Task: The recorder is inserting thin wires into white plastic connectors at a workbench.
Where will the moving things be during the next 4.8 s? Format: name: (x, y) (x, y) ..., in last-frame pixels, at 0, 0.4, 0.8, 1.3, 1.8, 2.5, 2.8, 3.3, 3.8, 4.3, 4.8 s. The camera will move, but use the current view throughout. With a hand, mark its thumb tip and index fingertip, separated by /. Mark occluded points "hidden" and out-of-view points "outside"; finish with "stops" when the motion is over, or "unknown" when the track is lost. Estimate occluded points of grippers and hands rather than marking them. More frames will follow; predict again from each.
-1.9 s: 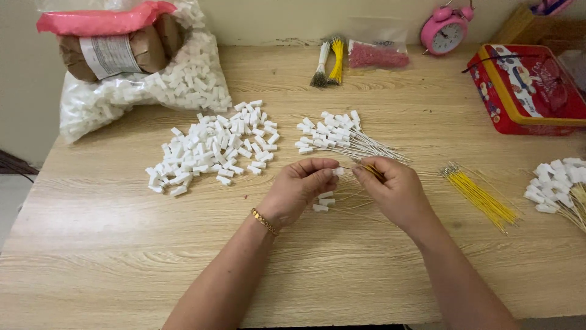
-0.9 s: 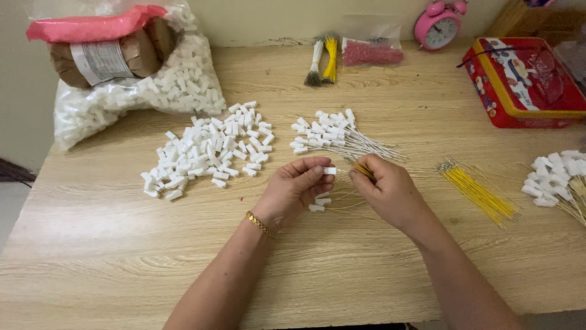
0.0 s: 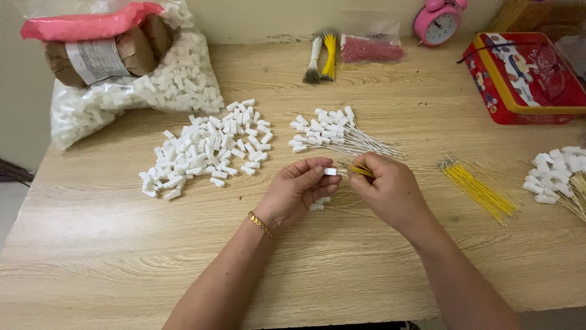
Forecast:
small bunch of yellow wires: (362, 171) (355, 172) (380, 160) (387, 143) (364, 158) (357, 163) (358, 156) (365, 162) (362, 163) (356, 162) (350, 162)
white connector with wire: (331, 171) (332, 174) (317, 186) (309, 173) hidden hidden hidden hidden hidden hidden hidden
white connector with wire: hidden hidden hidden hidden (320, 156) (333, 170) (331, 171) (329, 165) (327, 166) (329, 168) (330, 170)
left hand: (320, 168)/(328, 161) (323, 171)/(328, 165) (314, 185)/(319, 180) (308, 141)/(309, 132) (328, 164)/(324, 149) (329, 168)/(329, 164) (328, 167)/(329, 164) (321, 163)/(322, 154) (320, 165)/(319, 153) (322, 168)/(319, 154) (324, 169)/(320, 157)
right hand: (354, 178)/(354, 178) (349, 181)/(348, 181) (369, 157)/(358, 163) (371, 149)/(369, 147) (348, 167)/(348, 160) (341, 173)/(340, 167) (345, 167)/(343, 165) (349, 169)/(348, 168) (347, 170)/(347, 172) (343, 170)/(344, 173) (340, 172)/(346, 177)

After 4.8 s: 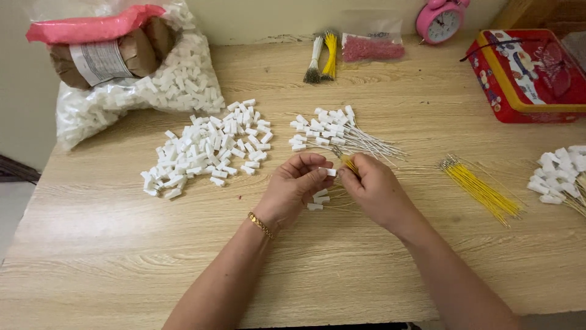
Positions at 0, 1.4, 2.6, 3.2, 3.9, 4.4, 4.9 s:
small bunch of yellow wires: (351, 164) (373, 148) (352, 167) (345, 164) (366, 142) (356, 154) (340, 168)
white connector with wire: (331, 172) (311, 172) hidden hidden hidden hidden hidden
white connector with wire: hidden (328, 134) (326, 169) (326, 167) (309, 175) (309, 175) hidden
white connector with wire: hidden hidden hidden hidden (294, 146) (297, 148) (327, 167)
left hand: (324, 171)/(321, 159) (322, 142)/(324, 134) (317, 164)/(323, 161) (318, 163)/(323, 160) (290, 154)/(287, 143) (299, 157)/(299, 147) (323, 171)/(324, 167)
right hand: (341, 175)/(347, 179) (360, 156)/(356, 153) (341, 175)/(341, 172) (336, 173)/(339, 174) (362, 148)/(356, 149) (346, 159)/(347, 157) (337, 175)/(333, 173)

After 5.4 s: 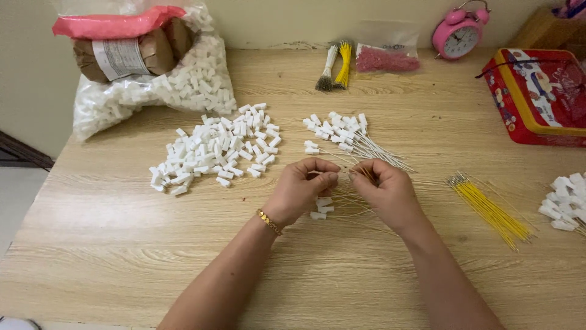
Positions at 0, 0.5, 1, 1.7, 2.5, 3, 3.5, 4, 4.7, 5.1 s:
small bunch of yellow wires: (366, 173) (370, 174) (365, 174) (357, 175) (377, 165) (369, 168) (365, 173) (367, 175) (364, 175) (360, 179)
white connector with wire: (337, 174) (335, 171) (338, 174) (337, 180) (317, 177) hidden hidden hidden hidden hidden
white connector with wire: (311, 150) (311, 150) (311, 150) (311, 150) (318, 158) (322, 163) (335, 170) (334, 170) (337, 171) (339, 177)
left hand: (337, 176)/(336, 171) (328, 172)/(332, 161) (332, 174)/(335, 164) (338, 181)/(334, 167) (310, 157)/(309, 147) (324, 170)/(327, 159) (327, 169)/(331, 155) (327, 168)/(329, 155) (328, 166)/(327, 155) (333, 172)/(331, 165)
right hand: (354, 180)/(352, 174) (356, 178)/(355, 176) (354, 181)/(354, 182) (349, 182)/(352, 186) (364, 164)/(365, 163) (355, 173)/(354, 167) (357, 181)/(352, 174) (356, 179)/(354, 176) (353, 181)/(353, 180) (350, 181)/(350, 184)

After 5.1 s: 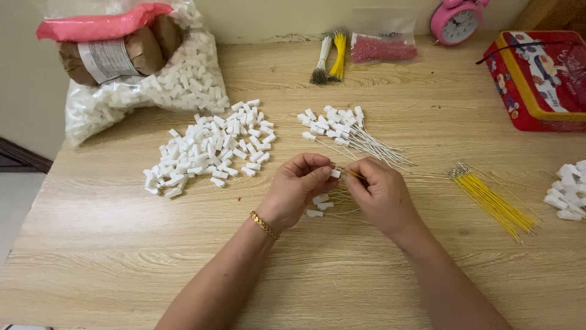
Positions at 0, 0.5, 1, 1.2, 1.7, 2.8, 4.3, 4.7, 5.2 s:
small bunch of yellow wires: (355, 174) (359, 172) (373, 157) (367, 161) (363, 167) (360, 169) (377, 161) (364, 165) (365, 168)
white connector with wire: (335, 173) (335, 172) (314, 173) (314, 173) hidden hidden hidden hidden hidden
white connector with wire: hidden hidden hidden (309, 140) (334, 164) (335, 168) (321, 180) hidden hidden
white connector with wire: hidden hidden hidden hidden hidden hidden (338, 148) (332, 160) (334, 165)
left hand: (328, 168)/(326, 161) (327, 168)/(325, 157) (308, 142)/(307, 133) (308, 146)/(310, 137) (325, 167)/(330, 157) (326, 164)/(329, 153) (335, 157)/(337, 145) (329, 162)/(332, 153) (329, 163)/(330, 154)
right hand: (345, 177)/(345, 180) (347, 176)/(345, 179) (364, 159)/(362, 159) (357, 167)/(352, 163) (349, 171)/(350, 166) (349, 174)/(349, 171) (364, 161)/(363, 158) (357, 166)/(354, 161) (356, 169)/(350, 166)

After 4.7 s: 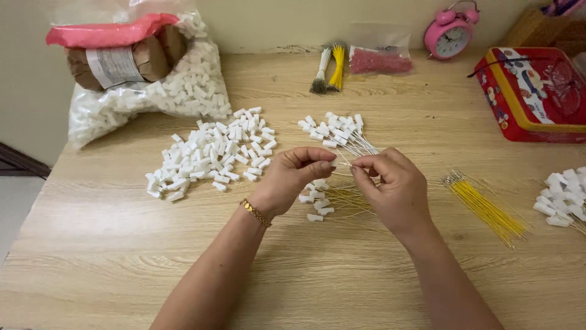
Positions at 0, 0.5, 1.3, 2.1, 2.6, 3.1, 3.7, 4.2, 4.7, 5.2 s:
thick bunch of yellow wires: (483, 207) (483, 207) (483, 207) (482, 191) (513, 182) (417, 148) (366, 147) (359, 154) (362, 153) (355, 155)
white connector with wire: (333, 164) (334, 168) (339, 168) (331, 177) (324, 173) hidden hidden hidden hidden hidden
white connector with wire: hidden hidden hidden hidden hidden (330, 139) (333, 146) (333, 155) (328, 157) (329, 161)
left hand: (330, 166)/(333, 157) (330, 167)/(331, 158) (333, 166)/(333, 159) (348, 191)/(338, 167) (329, 179)/(325, 158) (329, 148)/(328, 138) (326, 153)/(330, 145) (329, 155)/(333, 156) (320, 142)/(329, 151) (320, 144)/(330, 155)
right hand: (357, 170)/(355, 165) (356, 173)/(351, 170) (350, 171)/(348, 172) (471, 196)/(482, 198) (498, 171)/(501, 172) (396, 137)/(401, 142) (350, 158)/(354, 153) (347, 162)/(346, 158) (349, 163)/(349, 161) (344, 165)/(344, 164)

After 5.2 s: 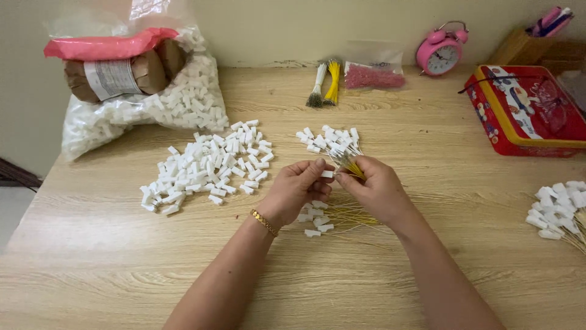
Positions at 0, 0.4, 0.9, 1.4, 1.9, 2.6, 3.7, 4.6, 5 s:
thick bunch of yellow wires: (355, 169) (350, 169) (407, 139) (382, 155) (358, 165) (357, 162) (351, 166) (359, 171) (356, 169)
white connector with wire: (328, 174) (331, 172) (315, 189) (315, 189) hidden hidden hidden hidden hidden
white connector with wire: hidden hidden hidden (317, 154) (334, 169) (332, 168) (327, 169) (331, 169) (331, 169)
left hand: (320, 158)/(329, 169) (326, 161)/(329, 171) (319, 166)/(317, 162) (317, 162)/(317, 151) (330, 168)/(331, 165) (327, 164)/(331, 170) (321, 169)/(325, 174) (324, 160)/(328, 162) (323, 158)/(329, 162)
right hand: (343, 178)/(343, 177) (337, 177)/(344, 177) (398, 133)/(391, 140) (361, 165)/(364, 165) (343, 172)/(345, 169) (340, 167)/(342, 169) (343, 171)/(340, 175) (346, 176)/(346, 178) (345, 175)/(349, 177)

